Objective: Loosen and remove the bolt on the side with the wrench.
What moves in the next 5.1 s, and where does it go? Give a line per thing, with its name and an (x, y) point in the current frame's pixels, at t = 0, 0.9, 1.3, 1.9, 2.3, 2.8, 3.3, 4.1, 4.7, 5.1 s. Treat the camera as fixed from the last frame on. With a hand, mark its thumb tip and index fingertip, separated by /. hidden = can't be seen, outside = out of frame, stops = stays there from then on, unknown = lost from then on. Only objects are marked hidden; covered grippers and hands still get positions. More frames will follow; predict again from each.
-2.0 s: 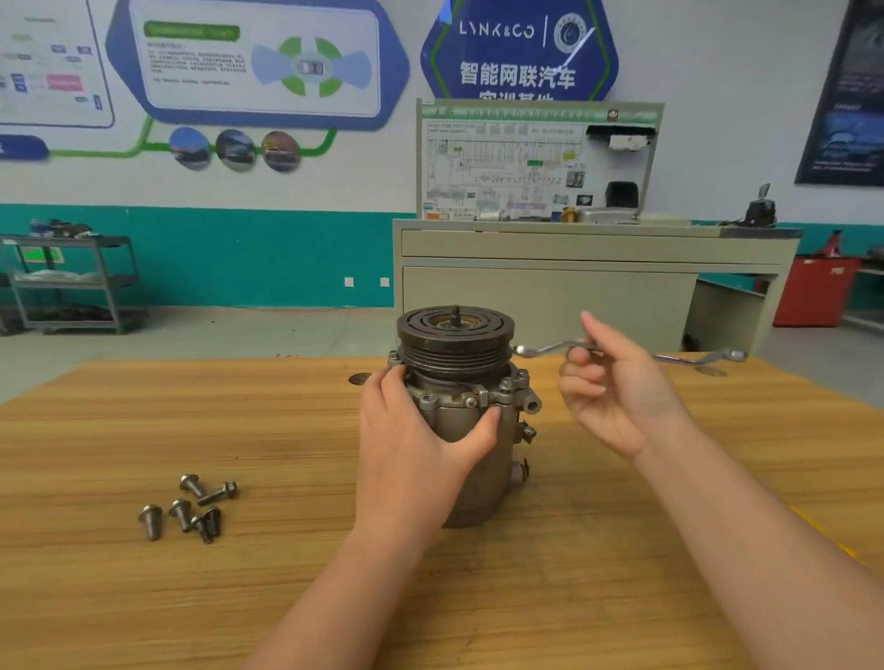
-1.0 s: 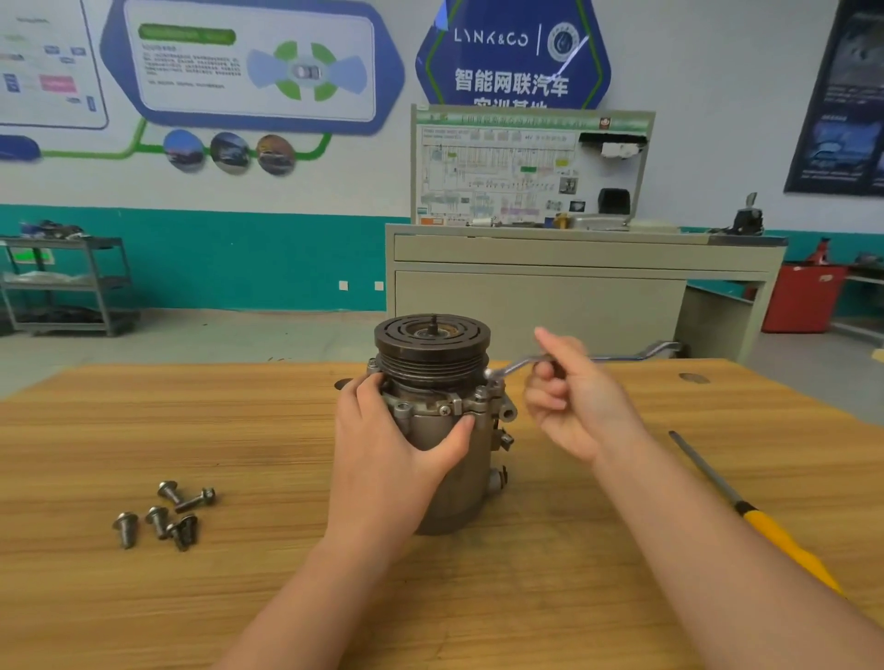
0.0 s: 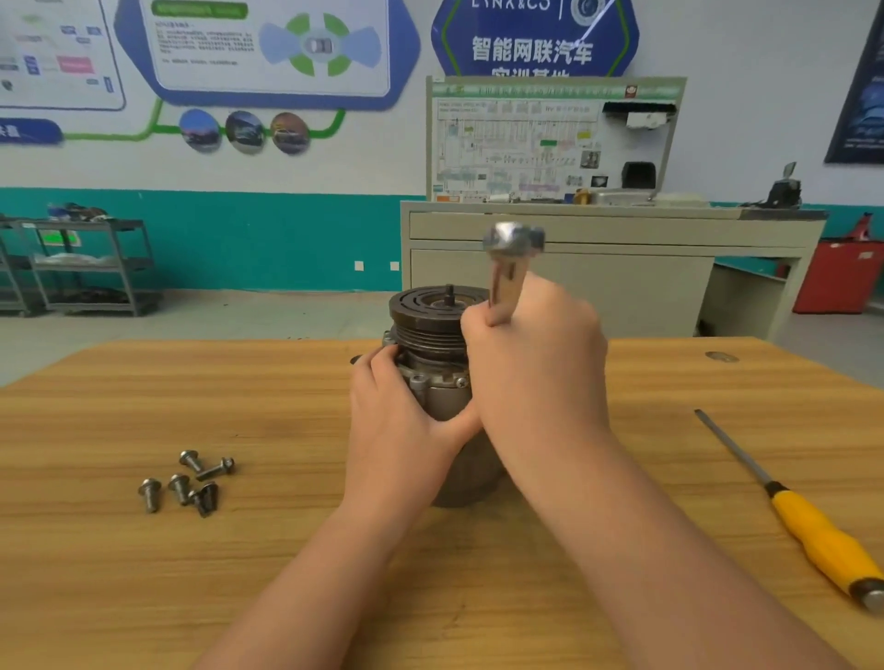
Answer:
silver offset ring wrench: (500, 307) (522, 285) (652, 372) (653, 333) (614, 378) (667, 336) (569, 405) (659, 341) (650, 345) (676, 337)
left hand: (493, 395)/(404, 342) (493, 401)/(405, 341) (492, 401)/(404, 338) (471, 386)/(397, 329) stops
right hand: (485, 297)/(496, 336) (501, 295)/(516, 324) (534, 345)/(583, 361) (563, 296)/(585, 354) (520, 322)/(558, 358) (571, 300)/(600, 339) (522, 333)/(548, 377) (560, 308)/(590, 351) (535, 328)/(591, 346) (589, 294)/(629, 337)

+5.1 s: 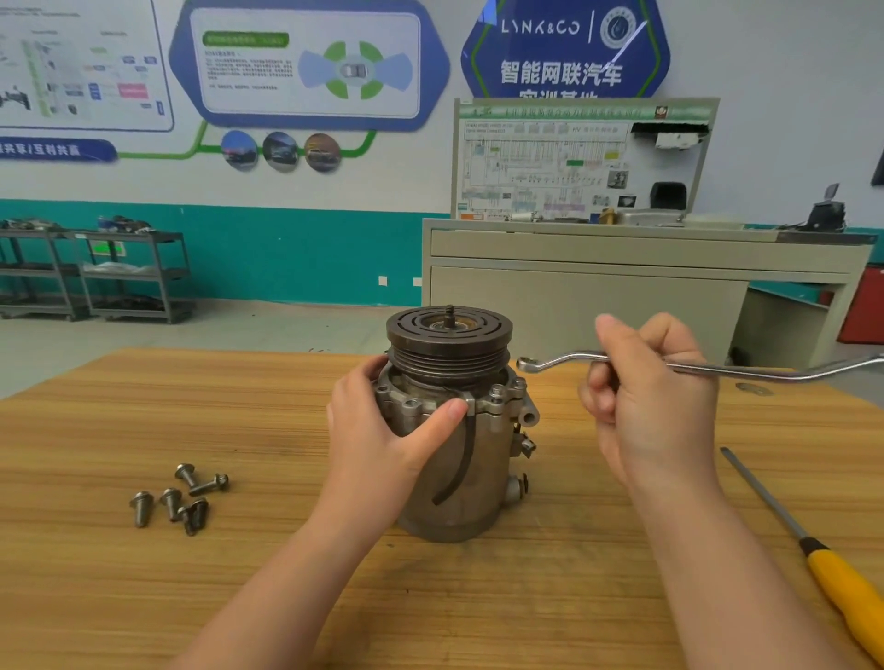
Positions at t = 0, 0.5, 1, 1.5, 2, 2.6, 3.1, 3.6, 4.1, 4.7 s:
silver offset ring wrench: (691, 369) (570, 465) (541, 459) (631, 368) (682, 372) (665, 379) (653, 387) (655, 386) (646, 390) (633, 396)
left hand: (462, 411)/(394, 347) (461, 412)/(393, 346) (463, 405)/(392, 349) (461, 409)/(389, 350) (489, 405)/(486, 390) (515, 399)/(522, 394) (497, 394)/(519, 399) (504, 387)/(508, 388) (520, 398)/(515, 395) (519, 390)/(518, 395)
right hand: (596, 318)/(637, 367) (518, 359)/(541, 417) (508, 371)/(521, 423) (547, 339)/(589, 366) (584, 324)/(611, 373) (577, 349)/(600, 388) (586, 351)/(618, 376) (590, 347)/(620, 368) (586, 352)/(612, 370) (580, 358)/(605, 378)

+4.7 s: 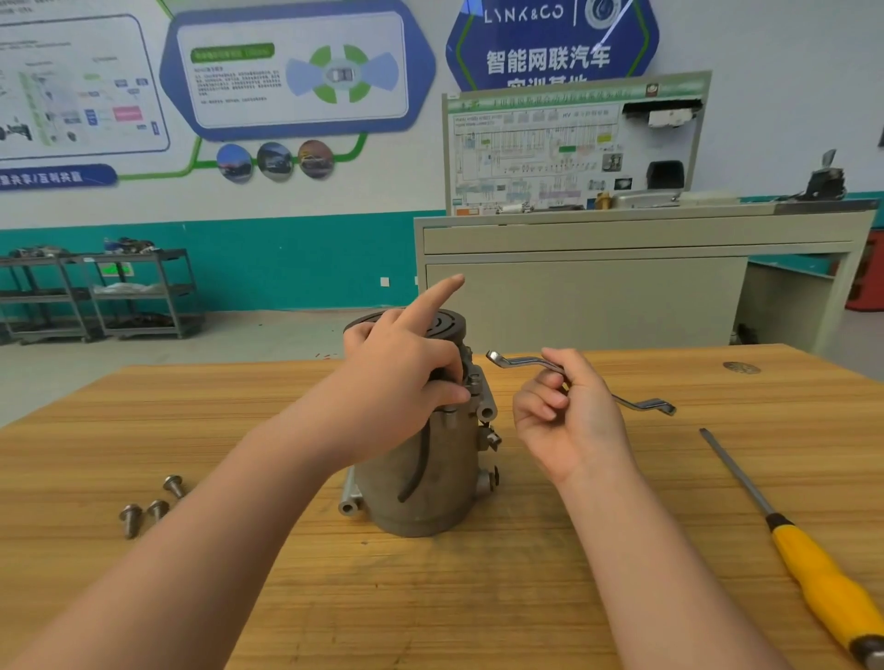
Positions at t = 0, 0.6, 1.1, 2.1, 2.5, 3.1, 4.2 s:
silver offset ring wrench: (587, 385) (591, 375) (593, 373) (580, 382) (555, 386) (559, 387) (567, 386)
left hand: (471, 387)/(468, 392) (467, 392)/(463, 395) (477, 399)/(472, 387) (468, 397)/(475, 386) (466, 400)/(478, 384) (447, 387)/(463, 388) (473, 395)/(471, 393)
right hand: (536, 351)/(558, 370) (530, 344)/(561, 364) (539, 342)/(563, 359) (526, 352)/(549, 367) (502, 359)/(528, 374) (522, 355)/(542, 377) (526, 353)/(547, 375)

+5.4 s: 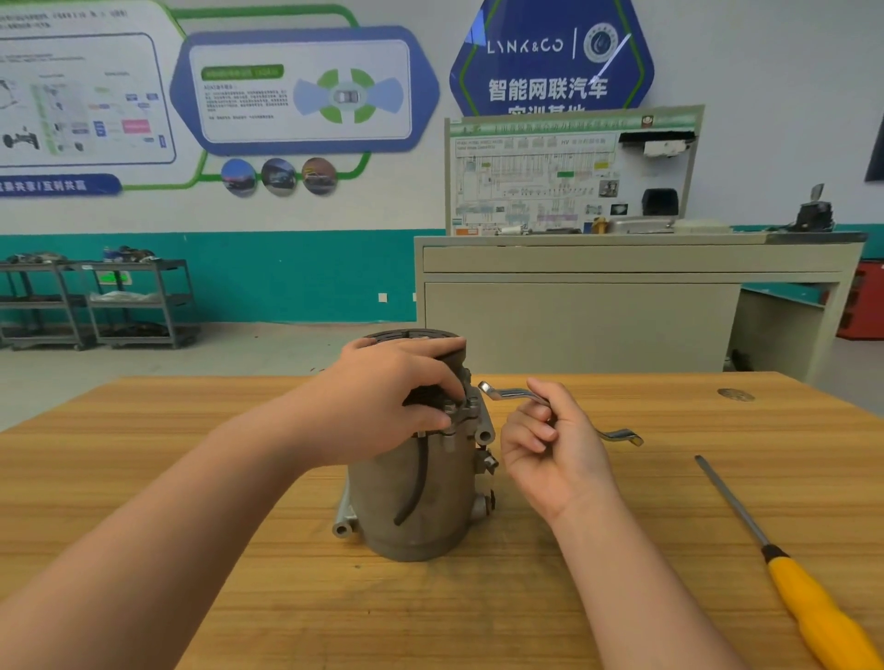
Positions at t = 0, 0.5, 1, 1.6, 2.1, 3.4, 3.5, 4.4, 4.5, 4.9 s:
silver offset ring wrench: (564, 413) (561, 412) (568, 404) (582, 399) (610, 392) (606, 414) (573, 425) (471, 406) (494, 416) (621, 435)
small dark bolt: (450, 410) (455, 408) (457, 408) (456, 402) (331, 321) (203, 521) stops
left hand: (453, 413)/(477, 395) (458, 419)/(479, 391) (453, 406)/(480, 411) (461, 409)/(465, 415) (322, 321)/(331, 309) (465, 423)/(328, 397) (467, 421)/(325, 400) (390, 438)/(343, 412) (389, 446)/(345, 413) (442, 452)/(362, 397)
right hand: (522, 380)/(545, 402) (520, 377)/(543, 401) (523, 370)/(543, 388) (530, 364)/(558, 387) (542, 347)/(565, 396) (525, 349)/(541, 416) (506, 359)/(527, 424) (475, 371)/(453, 415) (493, 373)/(468, 419) (517, 397)/(560, 433)

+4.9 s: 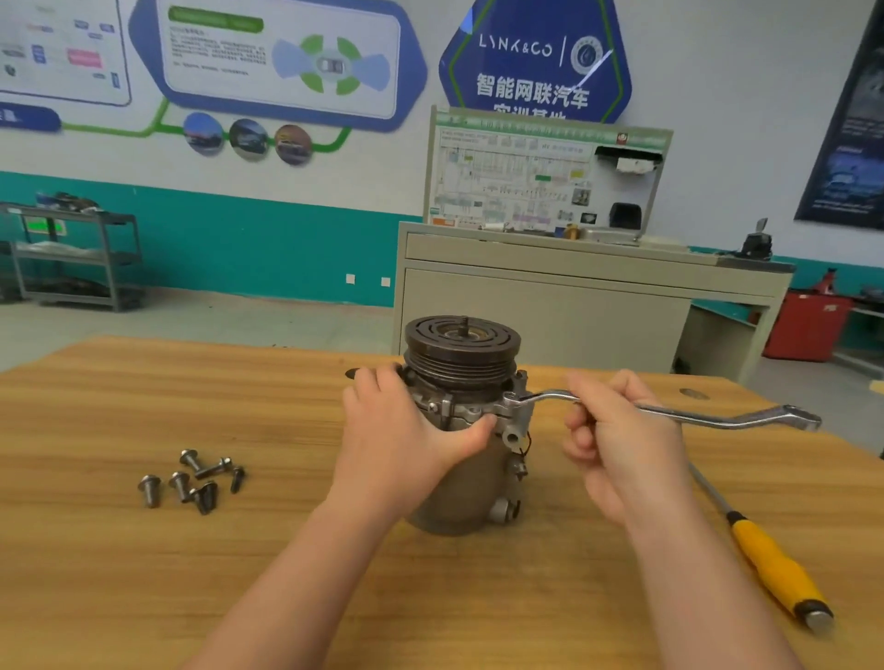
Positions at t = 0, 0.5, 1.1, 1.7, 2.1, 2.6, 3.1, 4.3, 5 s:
silver offset ring wrench: (655, 410) (636, 375) (608, 433) (612, 419) (636, 358) (564, 421) (542, 420) (602, 407) (485, 392)
metal compressor with pulley: (461, 426) (457, 414) (445, 409) (445, 408) (447, 407) (447, 408) (445, 409) (447, 407) (439, 407)
left hand: (495, 420)/(405, 369) (471, 420)/(411, 343) (490, 404)/(378, 355) (482, 412)/(379, 345) (481, 414)/(384, 343) (481, 416)/(387, 344) (481, 415)/(386, 348) (479, 416)/(378, 343) (470, 410)/(370, 345)
right hand: (561, 376)/(605, 407) (622, 320)/(610, 357) (538, 351)/(539, 411) (545, 347)/(559, 403) (586, 314)/(587, 368) (528, 346)/(538, 389) (508, 362)/(511, 392) (533, 358)/(559, 391) (481, 374)/(490, 391)

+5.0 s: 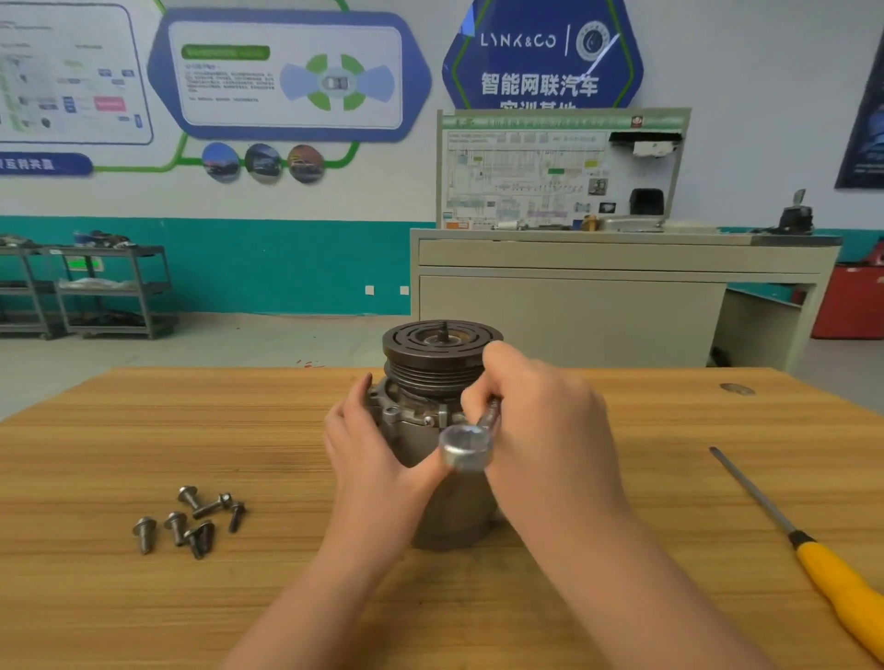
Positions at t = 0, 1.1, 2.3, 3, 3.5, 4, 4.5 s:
silver offset ring wrench: (486, 419) (573, 461) (653, 388) (610, 489) (670, 385) (565, 463) (674, 373)
left hand: (476, 434)/(365, 366) (448, 441)/(348, 364) (456, 425)/(364, 363) (426, 411)/(368, 363) (417, 406)/(369, 361) (441, 417)/(372, 364) (408, 401)/(376, 363)
right hand: (483, 395)/(490, 419) (515, 382)/(543, 426) (580, 345)/(613, 372) (528, 394)/(548, 436) (563, 348)/(599, 382) (511, 387)/(541, 437) (566, 335)/(600, 375)

